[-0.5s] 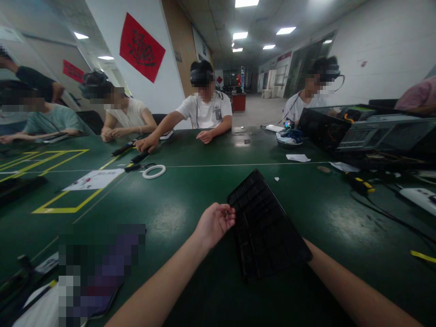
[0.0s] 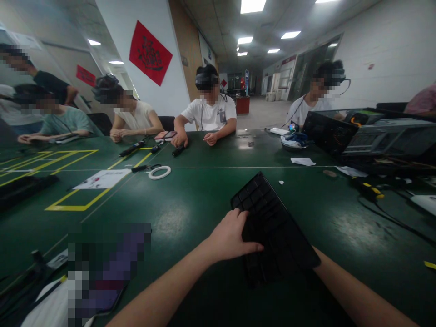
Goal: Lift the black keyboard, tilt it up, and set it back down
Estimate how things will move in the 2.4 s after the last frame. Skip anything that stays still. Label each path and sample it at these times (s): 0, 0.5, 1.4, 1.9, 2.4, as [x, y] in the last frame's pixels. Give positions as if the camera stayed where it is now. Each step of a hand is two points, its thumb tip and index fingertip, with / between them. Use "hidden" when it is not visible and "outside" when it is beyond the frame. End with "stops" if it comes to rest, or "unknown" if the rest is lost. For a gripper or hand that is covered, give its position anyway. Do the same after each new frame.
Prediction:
black keyboard: [271, 231] [224, 206] hidden hidden hidden
black computer mouse: hidden [260, 227] [259, 231] [304, 200] [305, 201]
left hand: [262, 246]/[252, 215] [217, 210]/[209, 199] unknown

